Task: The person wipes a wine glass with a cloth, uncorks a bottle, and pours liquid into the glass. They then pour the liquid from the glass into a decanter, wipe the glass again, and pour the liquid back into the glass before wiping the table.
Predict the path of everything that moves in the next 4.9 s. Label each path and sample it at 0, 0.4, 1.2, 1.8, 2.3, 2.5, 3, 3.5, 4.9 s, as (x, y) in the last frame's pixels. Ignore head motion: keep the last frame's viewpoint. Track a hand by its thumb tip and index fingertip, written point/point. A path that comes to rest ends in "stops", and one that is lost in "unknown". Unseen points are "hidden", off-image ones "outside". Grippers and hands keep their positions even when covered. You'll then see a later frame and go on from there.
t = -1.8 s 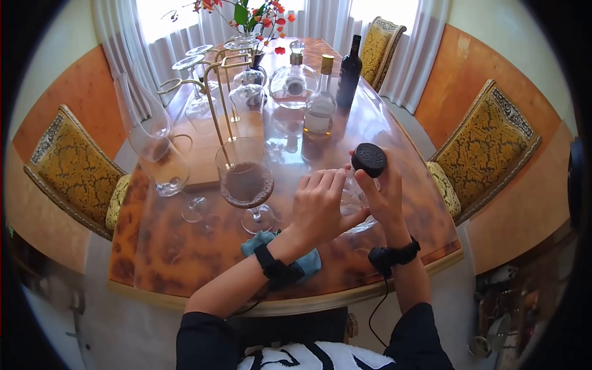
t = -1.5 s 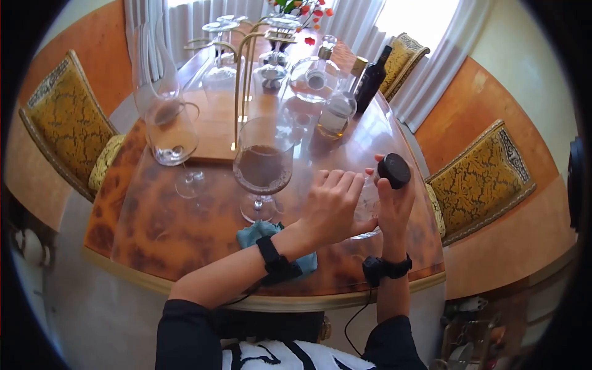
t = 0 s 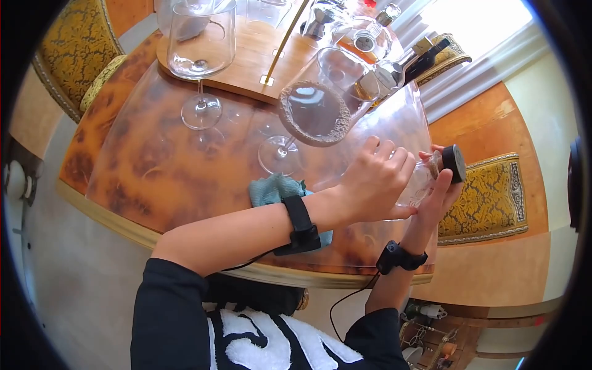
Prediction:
black-topped cork stopper: (450, 164) (454, 164) (454, 178) (420, 207) stops
large stemmed wine glass: (319, 106) (319, 106) (319, 106) (319, 106) (319, 106) (319, 106) (364, 82) (420, 102) (434, 122)
left hand: (410, 208)/(402, 164) (410, 208)/(402, 164) (414, 209)/(404, 164) (413, 214)/(417, 159) (288, 187)/(254, 96) (314, 150)/(284, 73) (364, 130)/(349, 50) (405, 142)/(415, 54) (409, 142)/(451, 82)
right hand: (450, 168)/(440, 148) (455, 171)/(445, 145) (452, 178)/(451, 173) (428, 207)/(445, 195) (395, 205)/(417, 170) (387, 200)/(415, 165) (433, 178)/(411, 157) (435, 179)/(419, 165) (435, 179)/(423, 165)

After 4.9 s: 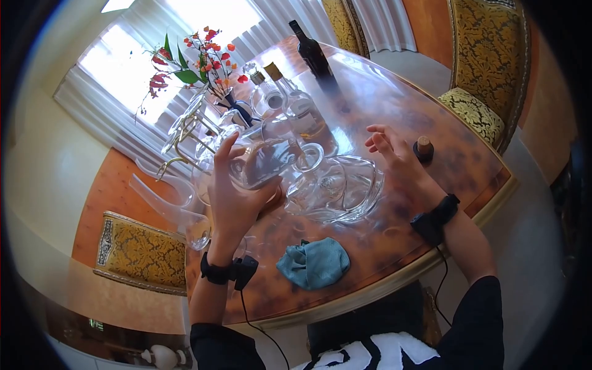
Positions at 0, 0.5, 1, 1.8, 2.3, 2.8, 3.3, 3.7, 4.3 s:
large stemmed wine glass: (261, 163) (255, 159) (250, 154) (242, 144) (240, 141) (243, 135) (261, 118) (234, 114) (217, 248)
left hand: (279, 181)/(236, 133) (271, 176)/(229, 128) (268, 171)/(225, 123) (257, 164)/(218, 118) (252, 163)/(221, 117) (242, 159)/(235, 109) (246, 134)/(295, 106) (258, 143)/(215, 81) (243, 266)/(199, 234)

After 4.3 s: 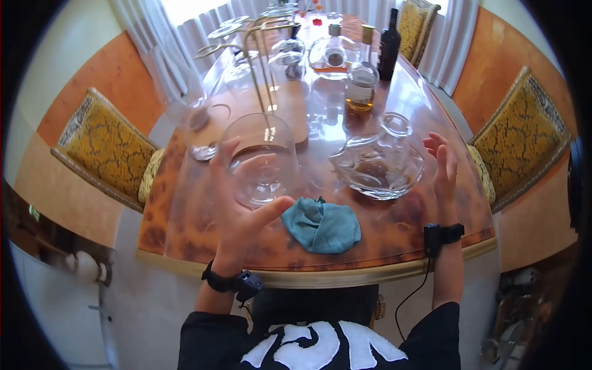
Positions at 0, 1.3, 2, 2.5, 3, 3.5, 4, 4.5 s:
black-topped cork stopper: hidden (460, 145) (389, 112) (386, 113) (354, 121) (352, 128) (377, 126) (395, 125)
large stemmed wine glass: (260, 165) (229, 165) stops
left hand: (293, 200)/(236, 139) (255, 258)/(230, 219) (271, 254)/(251, 218) (272, 254)/(251, 218) (279, 260)/(253, 221) (277, 265)/(254, 224) (277, 261)/(254, 224) (280, 253)/(255, 222)
right hand: (441, 145)/(431, 134) (468, 140)/(459, 134) (385, 122)/(405, 99) (352, 62)/(359, 87) (330, 105)/(339, 108) (332, 107)/(346, 119) (362, 100)/(370, 112) (382, 137)/(386, 117)

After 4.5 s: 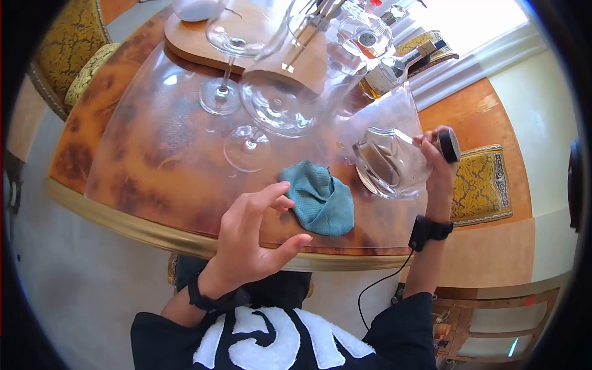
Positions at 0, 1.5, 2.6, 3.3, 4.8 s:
black-topped cork stopper: (447, 146) (429, 174) (443, 198) (437, 199) (459, 121)
sculpted clear glass decanter: (392, 163) (349, 191) (345, 215) (352, 209) (433, 138)
left hand: (308, 235)/(286, 184) (279, 227)/(258, 187) (278, 226)/(255, 185) (270, 216)/(254, 184) (289, 226)/(261, 185)
right hand: (424, 145)/(433, 131) (389, 186)/(414, 148) (389, 252)/(408, 198) (383, 208)/(403, 174) (409, 158)/(430, 134)

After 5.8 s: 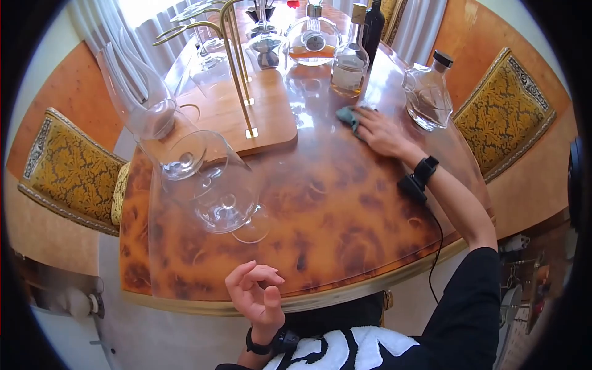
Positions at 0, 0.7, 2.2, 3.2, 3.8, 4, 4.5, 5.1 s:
large stemmed wine glass: (217, 188) (217, 188) (301, 167) (298, 124) stops
teal cloth: (352, 118) (355, 124) (312, 156) (359, 140) (375, 143) (369, 166) (328, 204) (326, 229)
left hand: (271, 289)/(248, 260) (257, 292)/(240, 264) (328, 209)/(270, 148) (324, 161)/(286, 122) (321, 200)/(249, 143) (361, 227)/(328, 188) (310, 195)/(305, 199) (337, 198)/(325, 198)
right hand: (358, 132)/(350, 114) (361, 143)/(357, 127) (323, 139)/(297, 140) (375, 116)/(348, 118) (391, 118)/(365, 119) (386, 136)/(353, 140) (337, 193)/(323, 177) (333, 232)/(335, 207)

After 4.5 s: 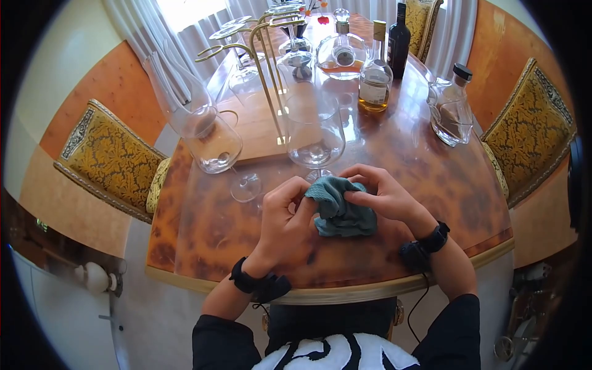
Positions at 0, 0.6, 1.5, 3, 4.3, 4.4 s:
teal cloth: (340, 206) (328, 229) (325, 227) (340, 197) (318, 79) (311, 115)
left hand: (319, 194)/(316, 198) (334, 194)/(324, 194) (275, 219)/(278, 206) (261, 216)/(260, 207) (329, 166)/(306, 126) (324, 162)/(305, 126)
right hand: (346, 196)/(337, 182) (335, 227)/(339, 206) (369, 197)/(373, 184) (407, 149)/(406, 142) (352, 47)/(338, 26) (362, 106)/(325, 85)

